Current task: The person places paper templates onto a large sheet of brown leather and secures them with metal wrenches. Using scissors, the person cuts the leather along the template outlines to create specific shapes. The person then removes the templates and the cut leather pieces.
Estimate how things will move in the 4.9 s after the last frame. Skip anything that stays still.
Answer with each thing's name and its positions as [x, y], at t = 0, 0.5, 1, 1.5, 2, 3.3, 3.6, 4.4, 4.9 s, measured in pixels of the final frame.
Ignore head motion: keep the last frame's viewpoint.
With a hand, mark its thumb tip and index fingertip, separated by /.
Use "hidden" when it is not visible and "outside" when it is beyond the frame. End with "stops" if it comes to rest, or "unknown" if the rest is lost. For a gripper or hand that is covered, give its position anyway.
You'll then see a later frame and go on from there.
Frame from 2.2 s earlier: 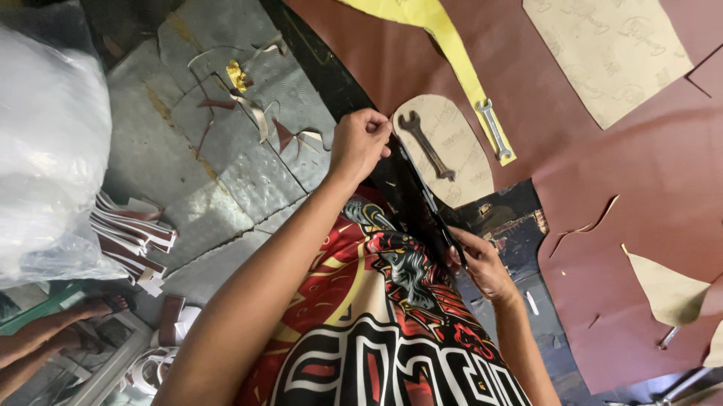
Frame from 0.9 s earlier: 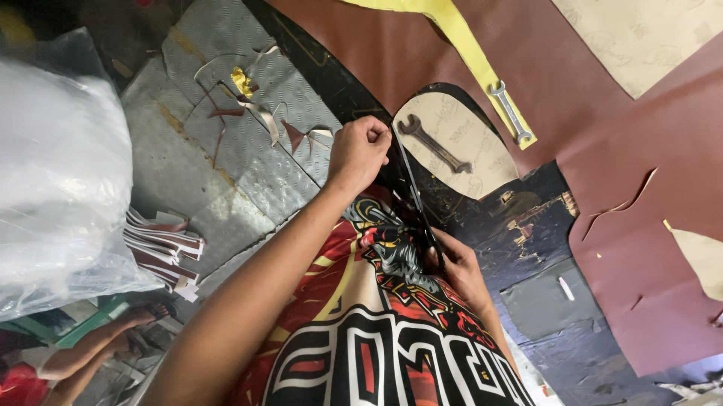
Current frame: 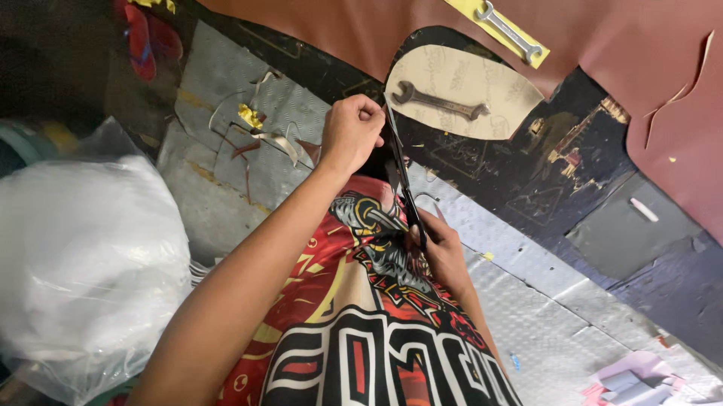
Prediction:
black tailor scissors: [404, 189] [487, 245] [528, 242] [464, 245] [463, 248] [484, 238] [507, 246] [606, 202] [702, 185]
dark open-ended wrench: [439, 103] [439, 103] [421, 163] hidden hidden hidden hidden [548, 87] outside
oval leather template with beige backing: [463, 91] [463, 91] [424, 149] [433, 151] [452, 155] [500, 171] [523, 175] [631, 117] [631, 117]
left hand: [382, 111]/[380, 119] [363, 141]/[364, 130] [402, 164]/[406, 158] [397, 170]/[439, 145] [404, 170]/[456, 137] [401, 170]/[457, 135] [403, 163]/[447, 135] [412, 76]/[422, 70] [464, 9]/outside
right hand: [412, 227]/[406, 213] [456, 275]/[452, 256] [473, 237]/[481, 225] [394, 258]/[393, 243] [378, 261]/[372, 241] [390, 243]/[391, 225] [409, 245]/[406, 228] [508, 205]/[511, 202] [550, 199]/[575, 197]

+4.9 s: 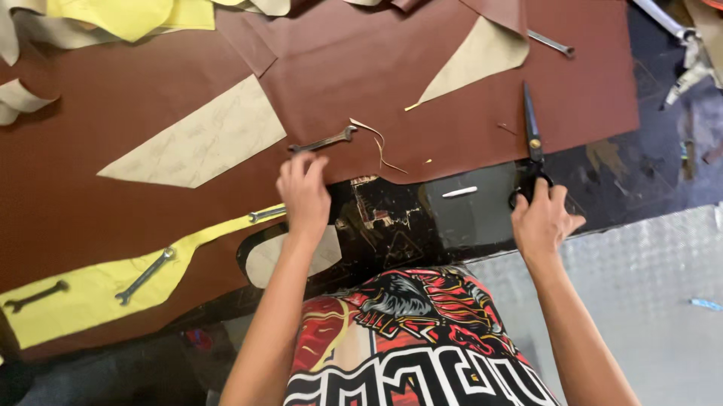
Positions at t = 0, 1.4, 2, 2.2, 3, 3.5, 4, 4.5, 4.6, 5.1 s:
black tailor scissors: [534, 149] [537, 132] stops
oval leather template with beige backing: [282, 255] [282, 255] [441, 152] [426, 157] [443, 138] [411, 165] [378, 162] [379, 149] [378, 147] [373, 142]
oval brown leather piece: hidden [392, 194] [422, 179] [398, 199] [428, 179] [445, 167] [437, 155] [465, 142] [470, 139] [475, 120]
white marking chalk stick: [460, 192] [476, 259] [471, 200] [440, 211] [490, 212] [478, 207] [476, 199] [468, 185] [474, 181] [462, 170]
left hand: [314, 180]/[321, 163] [468, 286]/[488, 251] [438, 337]/[455, 311] [401, 265]/[409, 241] [448, 199]/[436, 177] [389, 201]/[388, 178] [349, 219]/[344, 193] [446, 199]/[456, 159] [448, 190]/[461, 147] [436, 177]/[464, 123]
right hand: [520, 197]/[538, 179] [473, 258]/[472, 247] [452, 196]/[469, 185] [427, 209]/[434, 197] [474, 205]/[476, 202] [462, 201]/[466, 194] [466, 201]/[470, 192] [466, 193]/[465, 177] [471, 189]/[473, 175] [458, 171]/[459, 162]

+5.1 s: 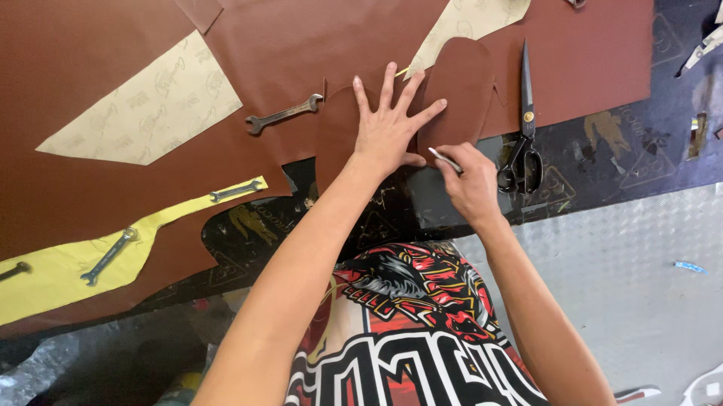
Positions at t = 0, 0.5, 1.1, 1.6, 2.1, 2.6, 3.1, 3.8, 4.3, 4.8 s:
oval leather template with beige backing: [341, 133] [335, 148] [331, 149] [331, 155] [349, 159] [389, 184] [414, 258] outside hidden hidden
oval brown leather piece: [458, 96] [460, 96] [462, 96] [457, 105] [466, 99] [357, 179] [396, 210] hidden hidden hidden
white marking chalk stick: [444, 159] [445, 154] [434, 137] [464, 142] hidden hidden hidden [378, 268] hidden hidden
left hand: [417, 166]/[444, 102] [420, 161]/[445, 93] [417, 168]/[445, 96] [418, 169]/[443, 99] [338, 175]/[305, 145] [378, 194]/[373, 175] [409, 276]/[396, 202] [162, 194]/[143, 172] [249, 230]/[235, 203] [271, 221]/[257, 193]
right hand: [440, 161]/[440, 150] [442, 152]/[443, 141] [435, 141]/[434, 134] [469, 137]/[467, 126] [460, 135]/[481, 134] [382, 241]/[386, 223] [446, 222]/[441, 208] [405, 240]/[398, 224] [320, 182]/[316, 173] [305, 179]/[306, 174]

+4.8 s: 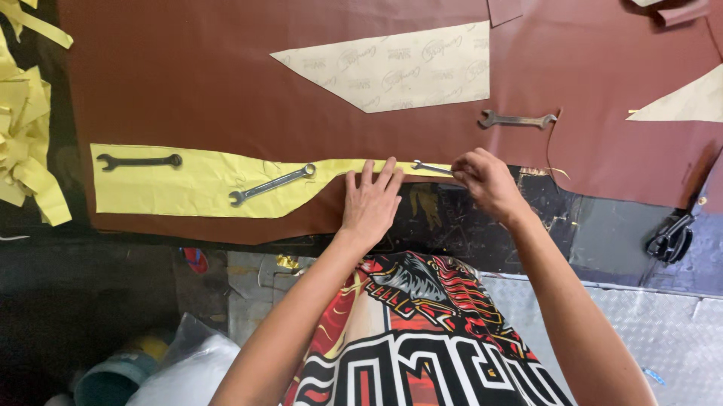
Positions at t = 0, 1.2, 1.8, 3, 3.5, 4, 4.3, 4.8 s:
black tailor scissors: [685, 217] [685, 217] [685, 217] outside [592, 207] [546, 198] [533, 196] [521, 190]
left hand: [399, 199]/[400, 169] [408, 193]/[422, 160] [389, 208]/[395, 196] [454, 205]/[448, 196] [470, 196]/[469, 191] [479, 193]/[482, 195] [481, 191]/[485, 194] [487, 187]/[491, 191]
right hand: [457, 174]/[458, 170] [468, 174]/[470, 160] [622, 152]/[617, 141] [680, 256]/[676, 250] [599, 235]/[582, 237] [582, 229]/[555, 219] [584, 220]/[559, 211] [579, 207]/[559, 199]

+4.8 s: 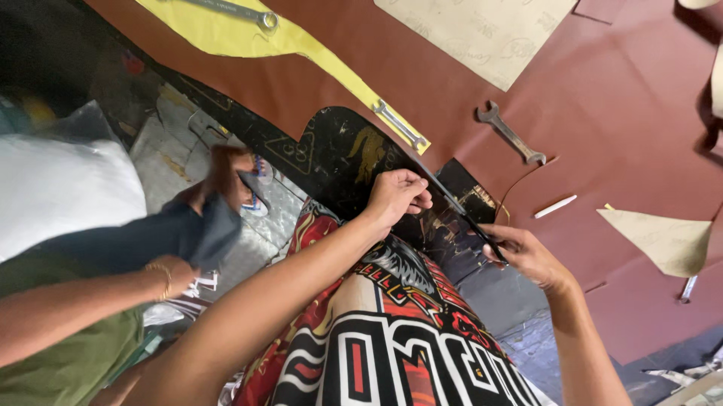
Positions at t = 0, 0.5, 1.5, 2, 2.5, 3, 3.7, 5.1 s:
black tailor scissors: [454, 203] [455, 195] [438, 166] [431, 153] [414, 143] [399, 133] [371, 112] [372, 95]
left hand: [424, 182]/[425, 188] [430, 182]/[430, 189] [440, 179]/[439, 187] [445, 183]/[444, 190] [446, 188]/[447, 192] [444, 184]/[445, 185] [438, 186]/[442, 183] [430, 195]/[436, 196]
right hand: [485, 250]/[474, 233] [485, 237]/[475, 221] [486, 206]/[474, 190] [478, 197]/[469, 184] [468, 189]/[460, 175] [462, 180]/[455, 166] [439, 162]/[436, 155] [455, 136]/[445, 133]

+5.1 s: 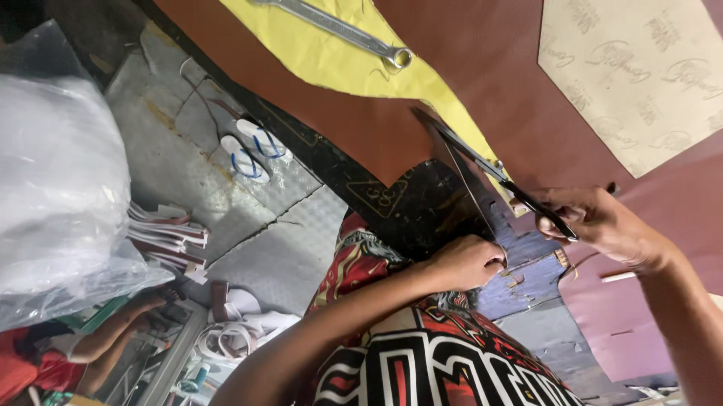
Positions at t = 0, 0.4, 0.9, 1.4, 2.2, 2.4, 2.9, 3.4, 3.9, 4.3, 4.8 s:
black tailor scissors: [499, 177] [517, 154] [545, 131] [541, 120] [512, 132] [505, 134] [474, 134] [446, 135] [423, 141] [407, 131] [397, 119]
left hand: [501, 266]/[502, 264] [508, 266]/[507, 265] [518, 265]/[515, 268] [520, 269]/[519, 269] [521, 271]/[518, 273] [523, 270]/[518, 274] [517, 270]/[523, 269] [512, 269]/[518, 267] [501, 273]/[507, 271] [495, 274]/[496, 273] [341, 127]/[341, 134]
right hand: [550, 223]/[532, 209] [586, 196]/[564, 175] [617, 164]/[586, 140] [625, 151]/[587, 120] [596, 152]/[569, 146] [588, 161]/[555, 151] [547, 161]/[519, 156] [515, 168]/[484, 151] [470, 187]/[453, 161] [449, 184]/[437, 159] [430, 167]/[420, 157]

